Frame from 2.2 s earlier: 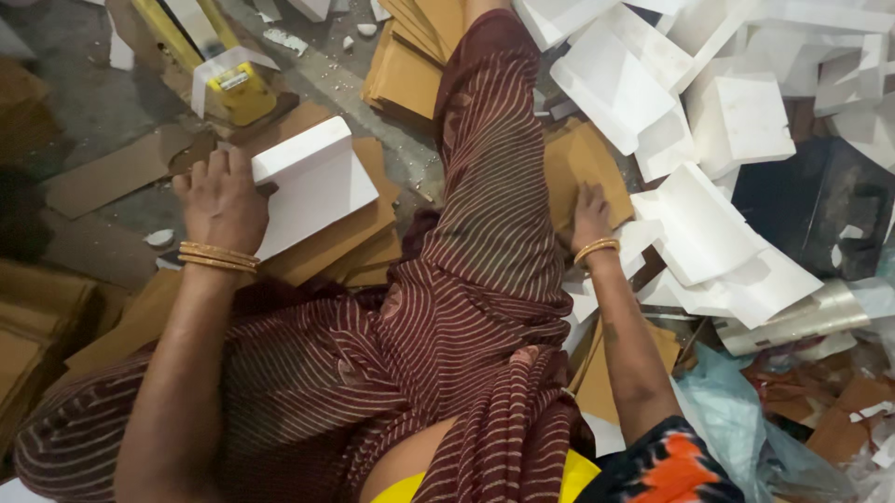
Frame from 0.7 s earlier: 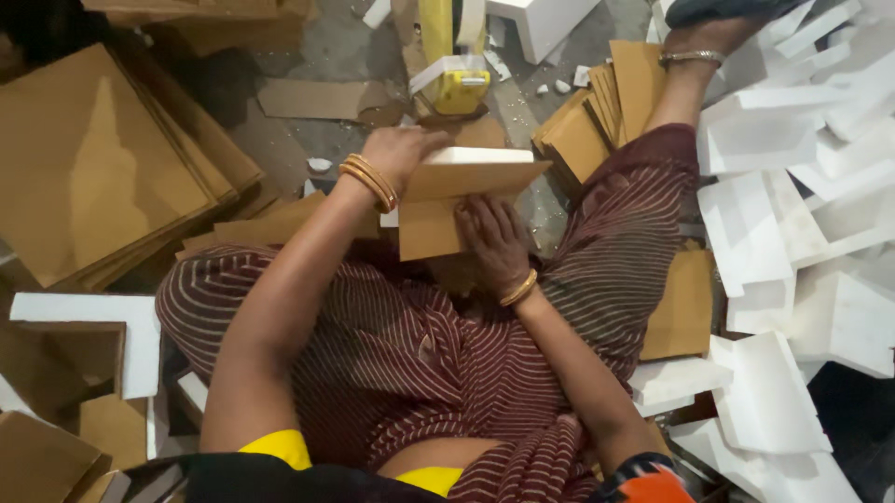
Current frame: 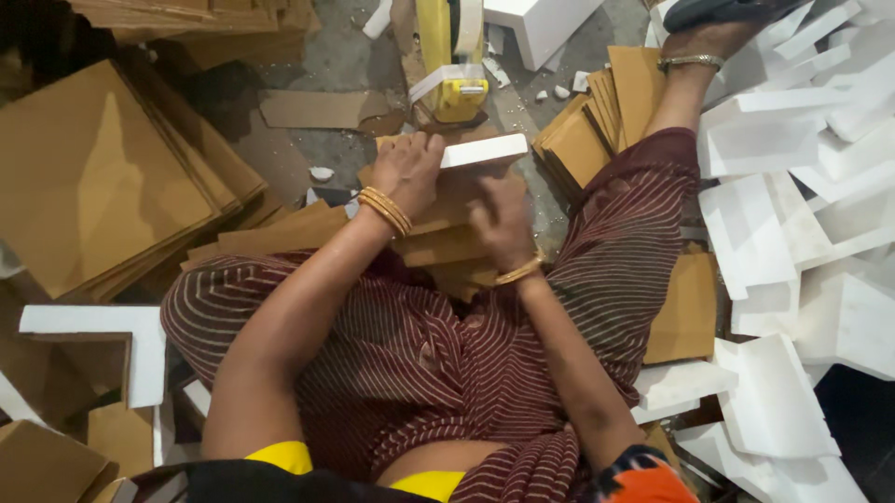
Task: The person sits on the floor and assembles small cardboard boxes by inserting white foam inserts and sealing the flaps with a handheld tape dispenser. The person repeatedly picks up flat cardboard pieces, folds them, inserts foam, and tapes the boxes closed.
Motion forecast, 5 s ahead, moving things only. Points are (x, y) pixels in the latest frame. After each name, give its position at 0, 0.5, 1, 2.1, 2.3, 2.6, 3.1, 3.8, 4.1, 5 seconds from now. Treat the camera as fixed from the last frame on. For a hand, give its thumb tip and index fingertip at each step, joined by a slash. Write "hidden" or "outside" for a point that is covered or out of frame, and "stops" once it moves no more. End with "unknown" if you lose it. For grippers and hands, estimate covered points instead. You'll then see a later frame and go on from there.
white L-shaped foam insert: (468, 154) (460, 154) (462, 147) (426, 139) (428, 136) (423, 131) (427, 135) (427, 135) (433, 139) (483, 144)
small folded cardboard sheet: (450, 198) (453, 195) (452, 191) (437, 184) (439, 183) (432, 179) (432, 181) (436, 176) (438, 180) (472, 186)
left hand: (429, 169)/(433, 150) (404, 162)/(412, 140) (392, 162)/(395, 129) (423, 143)/(430, 127) (425, 146)/(429, 127) (423, 141)/(427, 121) (422, 140)/(427, 125) (424, 139)/(430, 119) (430, 134)/(434, 124) (424, 158)/(432, 122)
right hand: (473, 206)/(482, 179) (511, 180)/(509, 141) (488, 170)/(510, 139) (497, 127)/(494, 106) (487, 66)/(478, 70) (491, 135)/(486, 135) (479, 161)/(482, 163) (475, 106)/(467, 108) (479, 116)/(471, 112) (539, 171)/(531, 140)

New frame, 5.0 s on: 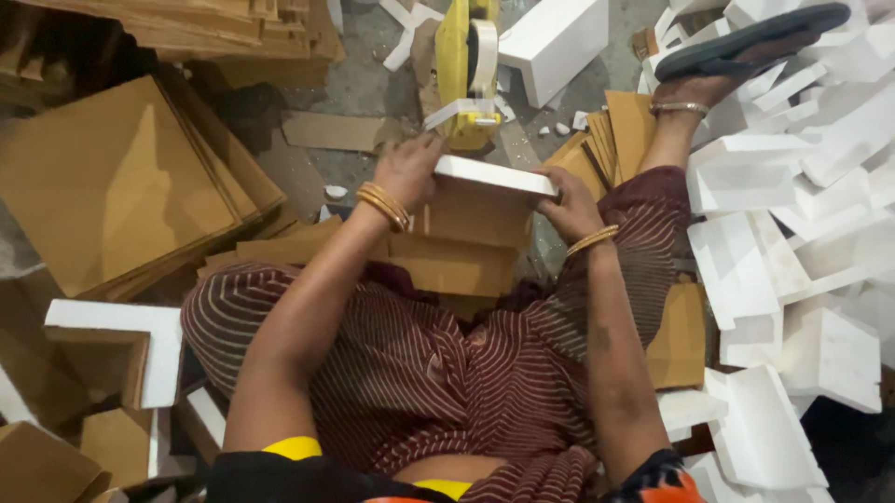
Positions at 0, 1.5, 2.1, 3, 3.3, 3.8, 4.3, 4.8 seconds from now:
white L-shaped foam insert: (487, 176) (510, 166) (499, 171) (501, 179) (505, 189) (507, 202) (514, 166) (502, 187)
small folded cardboard sheet: (475, 215) (505, 209) (487, 214) (490, 218) (489, 224) (494, 238) (503, 223) (511, 231)
left hand: (430, 188)/(440, 154) (463, 177)/(463, 160) (441, 190)/(447, 158) (434, 191)/(446, 151) (446, 193)/(448, 169) (443, 199)/(455, 173) (483, 201)/(470, 148) (498, 218)/(486, 167)
right hand: (539, 203)/(532, 174) (469, 193)/(467, 191) (502, 163)/(506, 159) (473, 142)/(470, 148) (468, 163)/(472, 161) (499, 178)/(503, 169) (533, 205)/(544, 167) (525, 237)/(521, 223)

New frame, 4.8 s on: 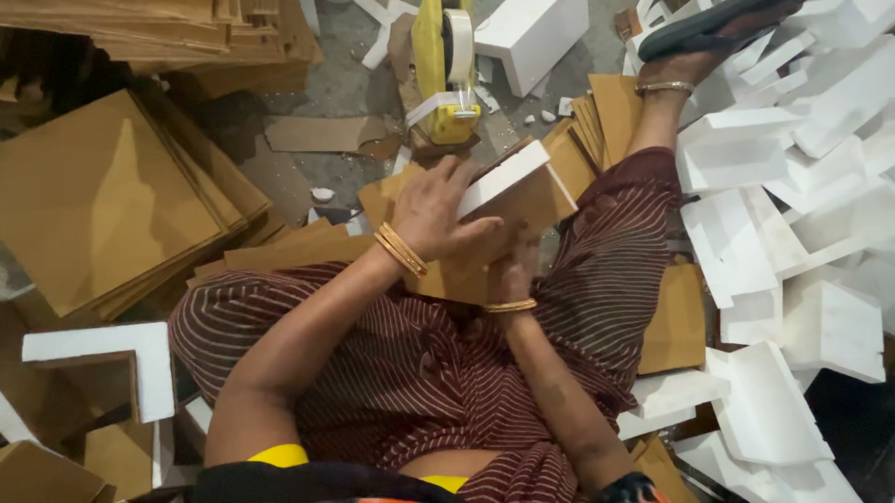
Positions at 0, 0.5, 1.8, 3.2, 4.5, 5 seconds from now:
white L-shaped foam insert: (492, 182) (449, 179) (443, 164) (450, 179) (472, 174) (474, 169)
small folded cardboard sheet: (503, 226) (450, 218) (446, 208) (445, 220) (464, 215) (467, 212)
left hand: (487, 215)/(473, 163) (437, 184)/(447, 157) (429, 175)/(441, 151) (448, 181)/(461, 163) (419, 174)/(425, 154) (418, 175)/(422, 158)
right hand: (518, 232)/(514, 217) (520, 194)/(517, 204) (501, 177)/(506, 160) (480, 169)/(472, 155) (515, 197)/(506, 167) (514, 197)/(510, 169)

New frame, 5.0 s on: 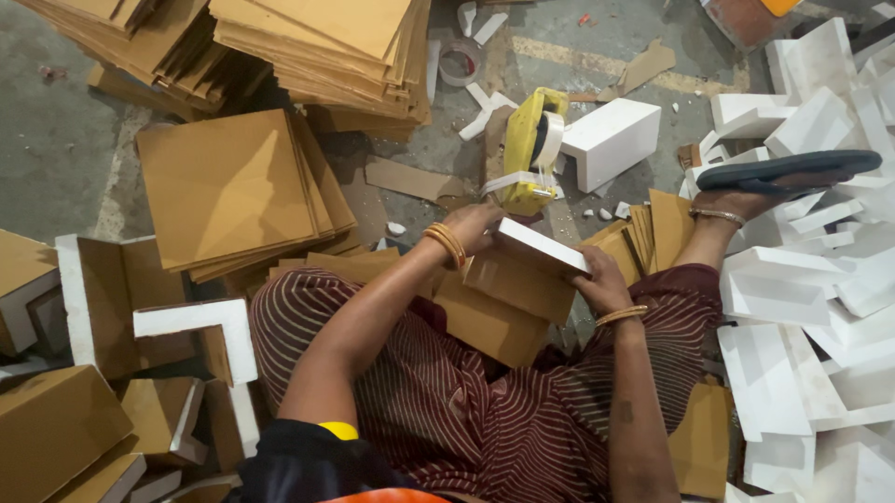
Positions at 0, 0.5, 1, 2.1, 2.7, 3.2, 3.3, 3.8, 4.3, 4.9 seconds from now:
white L-shaped foam insert: (540, 245) (545, 243) (548, 250) (570, 242) (565, 245) (567, 244) (566, 245) (551, 256) (535, 254) (533, 257)
small folded cardboard sheet: (523, 279) (528, 277) (534, 281) (557, 277) (555, 282) (542, 278) (541, 279) (531, 285) (522, 291) (519, 295)
left hand: (489, 237)/(496, 224) (490, 228)/(500, 221) (493, 237)/(505, 227) (510, 230)/(507, 224) (528, 251)/(517, 219) (498, 247)/(516, 214) (496, 247)/(514, 218) (496, 250)/(509, 229) (491, 242)/(509, 226) (503, 253)/(522, 226)
right hand: (569, 278)/(572, 253) (574, 271)/(571, 249) (575, 186)/(566, 186) (524, 258)/(521, 253) (513, 270)/(509, 262) (544, 221)/(546, 221) (541, 223)/(543, 225) (530, 224)/(537, 226) (544, 254)/(541, 248) (550, 289)/(558, 258)

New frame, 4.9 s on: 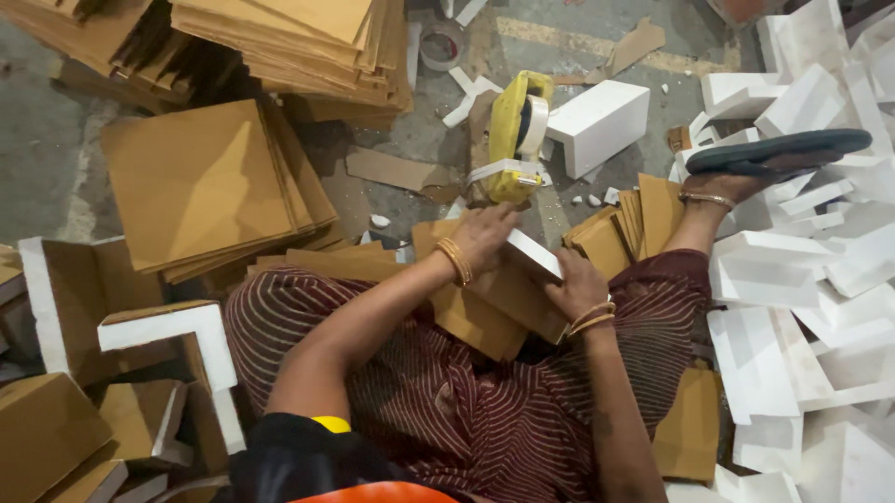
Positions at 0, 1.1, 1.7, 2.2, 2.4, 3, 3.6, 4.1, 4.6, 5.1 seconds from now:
white L-shaped foam insert: (529, 251) (548, 268) (590, 269) (640, 258) (629, 261) hidden hidden hidden hidden hidden
small folded cardboard sheet: (515, 291) (528, 301) (592, 269) (651, 262) (638, 265) hidden hidden hidden hidden hidden
white L-shaped foam insert: (769, 268) (769, 268) (769, 268) (769, 268) (769, 268) (769, 268) (769, 268) (805, 313) (517, 309) (510, 317)
large creased cardboard sheet: hidden hidden (488, 282) (488, 282) (488, 282) (488, 282) (482, 295) (492, 292) (511, 251) (524, 267)
left hand: (497, 248)/(516, 220) (506, 263)/(531, 212) (519, 241)/(512, 204) (519, 265)/(517, 237) (512, 270)/(514, 241) (503, 267)/(514, 246) (479, 273)/(499, 230) (473, 254)/(486, 211) (463, 234)/(478, 216) (517, 252)/(496, 227)
right hand: (546, 283)/(554, 252) (582, 304)/(586, 275) (614, 312)/(628, 306) (640, 317)/(648, 310) (635, 319)/(643, 313) (619, 244)/(625, 220) (765, 296)/(794, 253) (830, 303)/(859, 300) (515, 318)/(536, 272) (526, 308)/(510, 274)

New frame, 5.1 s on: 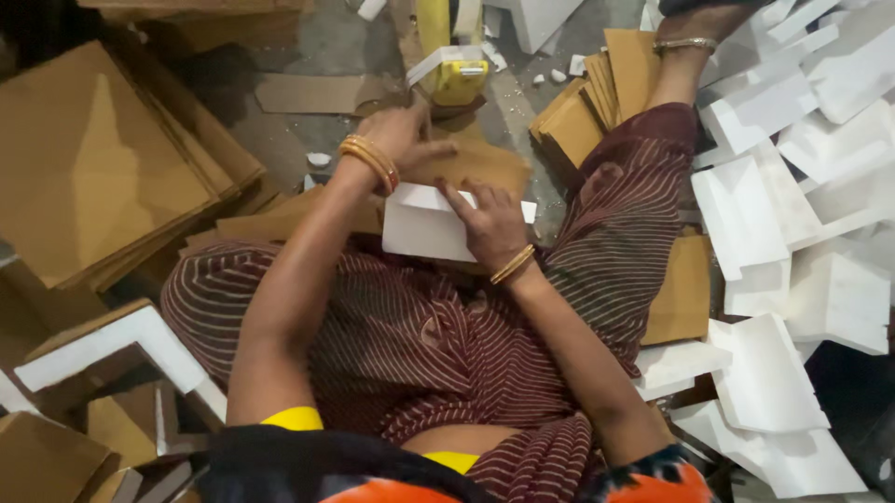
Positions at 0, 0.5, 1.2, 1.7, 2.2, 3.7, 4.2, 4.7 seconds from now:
white L-shaped foam insert: (450, 224) (447, 197) (457, 175) (458, 176) (458, 174) (458, 141) (446, 136) (446, 132)
large creased cardboard sheet: (468, 165) (458, 142) (463, 131) (459, 133) (459, 131) (463, 125) (452, 126) (451, 124)
small folded cardboard sheet: (680, 289) (680, 289) (680, 289) (680, 289) (679, 288) (441, 196) (435, 183) (446, 175)
left hand: (448, 149)/(419, 127) (424, 175)/(436, 147) (444, 168)/(441, 134) (450, 172)/(449, 132) (448, 173)/(447, 135) (437, 154)/(436, 127) (422, 145)/(431, 119) (417, 145)/(427, 125)
right hand: (472, 208)/(443, 177) (468, 188)/(485, 147) (486, 175)/(490, 138) (694, 261)/(720, 258) (658, 306)/(706, 283) (458, 232)/(445, 202) (410, 213)/(427, 170) (496, 180)/(523, 146)

